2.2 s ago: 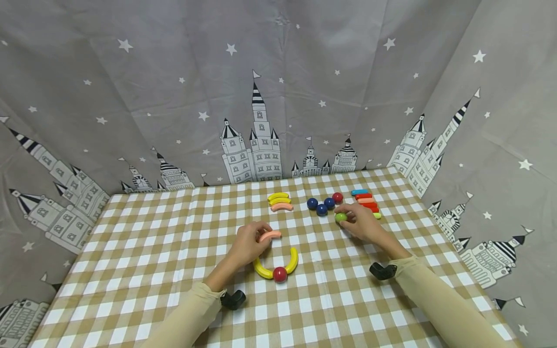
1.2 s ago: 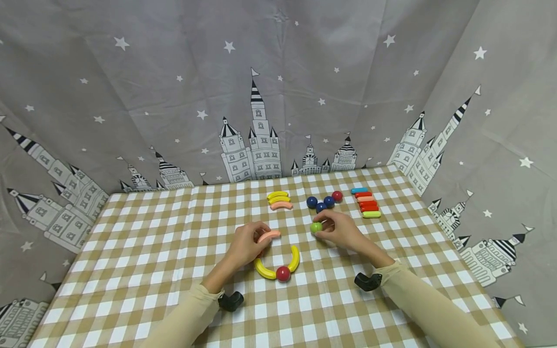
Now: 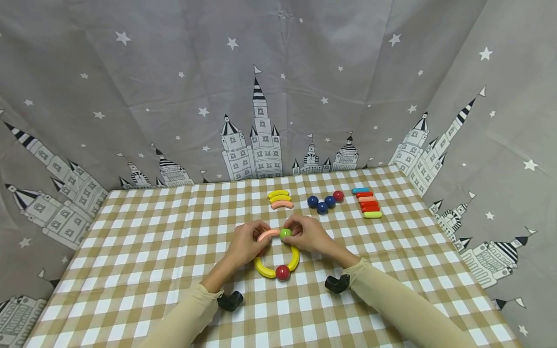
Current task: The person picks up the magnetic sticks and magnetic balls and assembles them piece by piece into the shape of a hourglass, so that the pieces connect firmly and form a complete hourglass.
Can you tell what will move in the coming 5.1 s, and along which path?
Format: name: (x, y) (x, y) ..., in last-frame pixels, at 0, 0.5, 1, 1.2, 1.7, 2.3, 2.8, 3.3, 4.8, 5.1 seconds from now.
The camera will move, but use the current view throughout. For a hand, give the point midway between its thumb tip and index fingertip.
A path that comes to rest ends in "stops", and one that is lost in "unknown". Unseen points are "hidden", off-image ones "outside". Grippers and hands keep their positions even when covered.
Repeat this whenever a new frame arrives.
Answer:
right hand: (273, 233) (275, 233) (284, 239) (284, 240) (282, 242) (282, 246) (281, 247) (282, 245) (286, 240) (284, 238)

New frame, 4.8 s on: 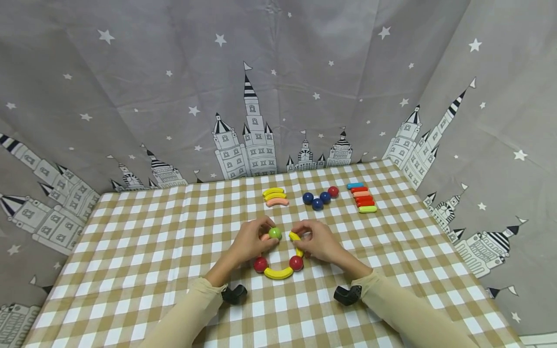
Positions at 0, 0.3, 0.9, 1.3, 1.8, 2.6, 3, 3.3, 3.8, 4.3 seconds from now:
ring of curved magnetic sticks and red balls: (278, 255) (279, 254) (280, 253) (280, 252) (280, 251) (286, 247) (287, 238) (286, 236) stops
left hand: (267, 234) (267, 233) (266, 233) (266, 233) (266, 233) (264, 231) (261, 230) (259, 228) stops
right hand: (282, 237) (279, 236) (275, 233) (274, 233) (281, 248) (290, 237) (288, 222) (287, 220) (286, 216) (288, 214)

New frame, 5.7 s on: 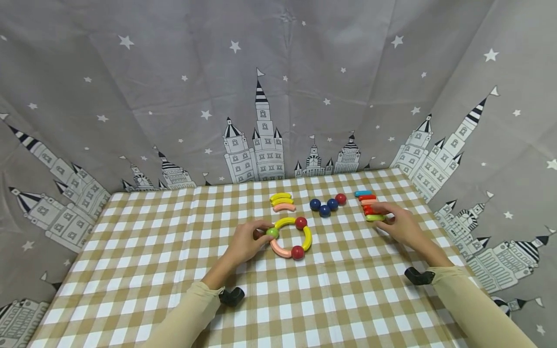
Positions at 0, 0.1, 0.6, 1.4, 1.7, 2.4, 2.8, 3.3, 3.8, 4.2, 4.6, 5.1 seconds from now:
light green straight magnetic stick: (375, 217) (375, 218) (372, 218) (368, 222) (365, 219) (342, 209) (327, 208) (310, 209) (305, 212) stops
right hand: (362, 215) (362, 216) (359, 217) (355, 220) (350, 217) (329, 209) (314, 206) (299, 208) (293, 210) (294, 210) (293, 211) (300, 209)

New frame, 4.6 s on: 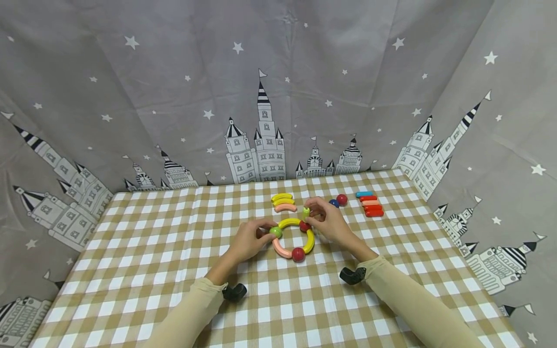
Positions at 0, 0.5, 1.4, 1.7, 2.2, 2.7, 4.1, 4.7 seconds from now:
red straight magnetic stick: (374, 214) (374, 214) (374, 214) (374, 214) (375, 214) (372, 216) (365, 217) (352, 218)
right hand: (294, 212) (301, 210) (360, 209) (366, 209) (362, 212) (357, 215) (351, 215) (337, 216)

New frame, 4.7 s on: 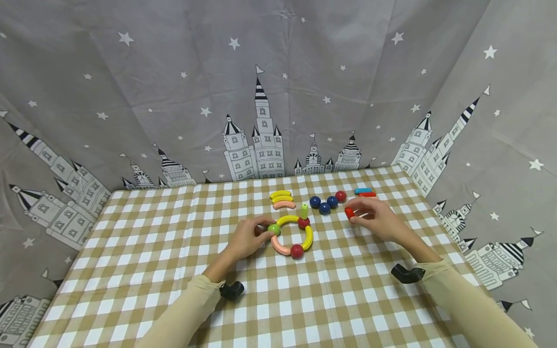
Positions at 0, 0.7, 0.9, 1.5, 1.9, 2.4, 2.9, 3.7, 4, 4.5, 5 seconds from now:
ring of curved magnetic sticks and red balls: (292, 236) (292, 236) (292, 236) (292, 236) (292, 236) (292, 236) (291, 236) (289, 239) (293, 243) (297, 247) (297, 247)
green magnetic ball: (274, 230) (274, 230) (274, 230) (274, 230) (274, 230) (274, 230) (273, 230) (273, 246) (287, 259) (300, 265) (299, 265)
light green straight magnetic stick: (304, 211) (304, 211) (304, 211) (304, 211) (304, 211) (304, 211) (304, 211) (287, 211) (277, 221) (276, 231) (277, 231)
red straight magnetic stick: (350, 215) (323, 223) (312, 228) (299, 239) (298, 241) (297, 241) (298, 241) (308, 234) (310, 228) stops
left hand: (266, 228) (266, 227) (266, 227) (266, 228) (266, 227) (266, 227) (266, 227) (265, 244) (273, 260) (277, 261) (268, 235)
right hand: (336, 213) (311, 221) (301, 226) (288, 237) (286, 240) (285, 240) (287, 243) (295, 237) (299, 232) stops

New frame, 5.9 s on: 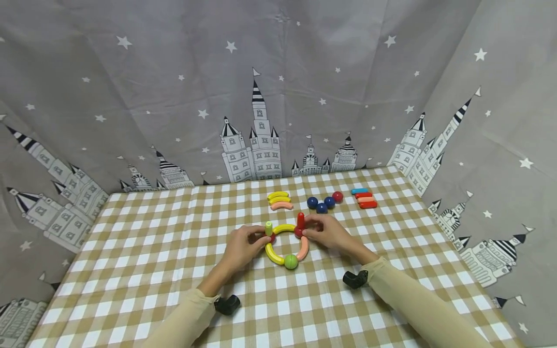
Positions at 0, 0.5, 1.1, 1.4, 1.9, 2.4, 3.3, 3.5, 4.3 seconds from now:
red straight magnetic stick: (368, 205) (368, 205) (368, 205) (368, 205) (369, 204) (368, 207) (365, 208) (364, 207) (342, 211)
right hand: (290, 228) (291, 226) (334, 209) (349, 204) (355, 205) (353, 206) (352, 206) (351, 206) (329, 210)

